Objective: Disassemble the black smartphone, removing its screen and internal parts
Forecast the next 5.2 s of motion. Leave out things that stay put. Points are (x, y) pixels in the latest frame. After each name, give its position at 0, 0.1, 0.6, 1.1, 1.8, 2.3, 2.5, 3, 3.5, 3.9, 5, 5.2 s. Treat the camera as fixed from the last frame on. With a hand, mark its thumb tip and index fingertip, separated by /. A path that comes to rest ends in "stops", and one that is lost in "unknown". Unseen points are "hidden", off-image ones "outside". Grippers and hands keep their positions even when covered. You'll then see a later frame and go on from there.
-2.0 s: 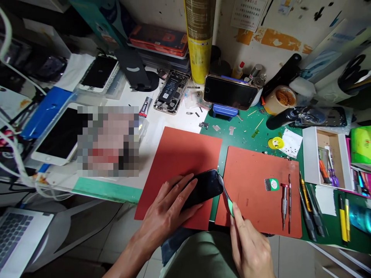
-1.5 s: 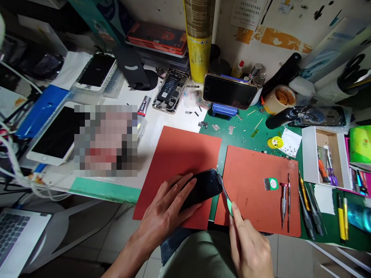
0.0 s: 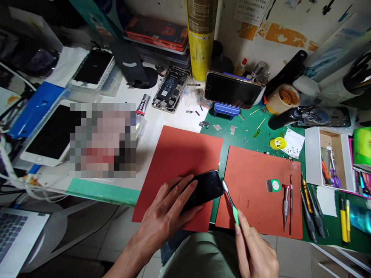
green-handled toothbrush: (235, 215) (234, 213) (233, 214) (234, 215) (233, 213) (234, 214) (230, 206) (234, 219) (245, 214) (232, 214) (230, 205) (232, 211)
right hand: (240, 231)/(244, 214) (237, 230)/(240, 212) (235, 231)/(240, 213) (236, 229)/(239, 209) (235, 227)/(240, 208) (235, 228)/(239, 209) (234, 228)/(239, 210) (235, 229)/(240, 213) (248, 229)/(249, 214) (236, 229)/(240, 211) stops

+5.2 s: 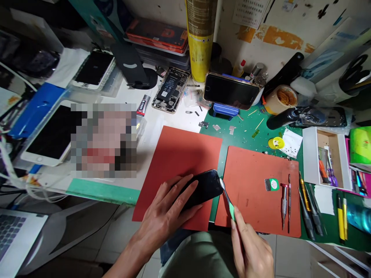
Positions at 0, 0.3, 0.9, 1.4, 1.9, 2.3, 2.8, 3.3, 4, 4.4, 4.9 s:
green-handled toothbrush: (231, 210) (233, 215) (240, 224) (233, 214) (230, 209) (232, 215) (226, 202) (231, 214) (228, 207) (227, 191) (257, 183)
left hand: (193, 201)/(197, 182) (194, 201)/(199, 184) (192, 202)/(198, 189) (191, 202)/(197, 191) (192, 201)/(196, 190) (192, 201)/(198, 189) (191, 201)/(196, 189) (192, 201)/(198, 188) (192, 201)/(198, 187) (192, 200)/(197, 187) (192, 201)/(199, 184)
right hand: (235, 228)/(238, 210) (235, 226)/(239, 208) (246, 238)/(243, 220) (236, 230)/(238, 212) (234, 229)/(238, 209) (233, 227)/(237, 207) (231, 227)/(236, 207) (232, 227)/(237, 207) (232, 227)/(236, 208) (233, 213)/(234, 193) (256, 192)/(260, 190)

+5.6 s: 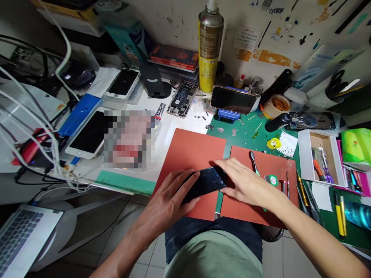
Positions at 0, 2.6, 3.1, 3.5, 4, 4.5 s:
black smartphone: (204, 182) hidden hidden (202, 175) (202, 175) (200, 182)
small white wipe: hidden outside outside outside (307, 108) (262, 85)
right hand: (225, 188)/(212, 162) outside outside outside (301, 98)/(293, 105) (255, 79)/(256, 76)

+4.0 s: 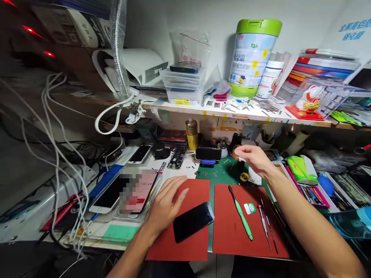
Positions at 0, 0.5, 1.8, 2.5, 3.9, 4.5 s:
black smartphone: (194, 222) (194, 223) (197, 225) (197, 228) (196, 229) (198, 227)
small white wipe: (237, 154) (226, 142) (220, 200) (209, 215) (206, 208) (246, 199)
left hand: (185, 191)/(189, 180) (182, 221)/(187, 209) (190, 235)/(187, 210) (190, 232)/(189, 209) stops
right hand: (233, 150)/(235, 153) (221, 140)/(222, 137) (215, 193)/(218, 195) (205, 207)/(204, 212) (205, 207)/(197, 208) (240, 201)/(237, 199)

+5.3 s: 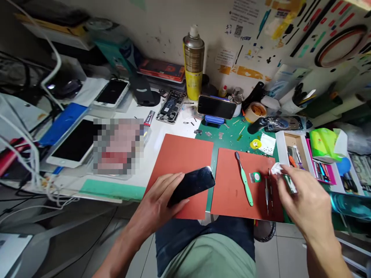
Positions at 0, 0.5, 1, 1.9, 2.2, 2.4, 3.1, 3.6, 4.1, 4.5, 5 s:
black smartphone: (191, 186) (190, 185) (189, 186) (189, 186) (188, 186) (189, 185) (185, 188) (168, 198) (187, 203) (192, 201) (193, 199)
left hand: (184, 195)/(186, 175) (179, 199)/(181, 178) (170, 200)/(180, 182) (172, 203)/(177, 179) (170, 202)/(177, 180) (170, 200)/(177, 181) (175, 204)/(169, 176) (176, 222)/(164, 177) (194, 215)/(191, 180) (199, 216)/(197, 180) (196, 212)/(203, 191)
right hand: (276, 179)/(274, 168) (215, 187)/(193, 168) (215, 187)/(192, 170) (213, 185)/(189, 167) (209, 183)/(195, 165) (215, 175)/(214, 171) (202, 192)/(176, 175) (185, 208)/(174, 176) (188, 191)/(190, 182) (193, 196)/(197, 183) (202, 214)/(194, 188)

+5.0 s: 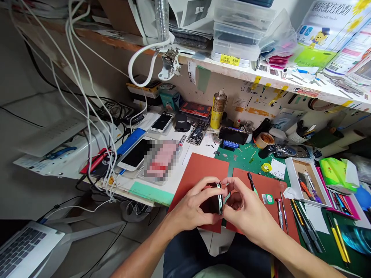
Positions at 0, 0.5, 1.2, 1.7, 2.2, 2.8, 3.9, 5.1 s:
black smartphone: (219, 199) (207, 190) (210, 193) (209, 191) (206, 197) (209, 197) (209, 196) (212, 193)
left hand: (218, 215)/(226, 193) (206, 191)/(201, 174) (207, 195)/(203, 177) (207, 197)/(204, 177) (200, 204)/(198, 180) (196, 206)/(205, 189) (200, 204)/(203, 186) (195, 193)/(200, 183)
right hand: (226, 208)/(220, 190) (214, 215)/(220, 178) (215, 204)/(211, 174) (216, 205)/(209, 175) (210, 220)/(206, 178) (221, 207)/(208, 181) (233, 203)/(232, 198) (233, 194)/(233, 192)

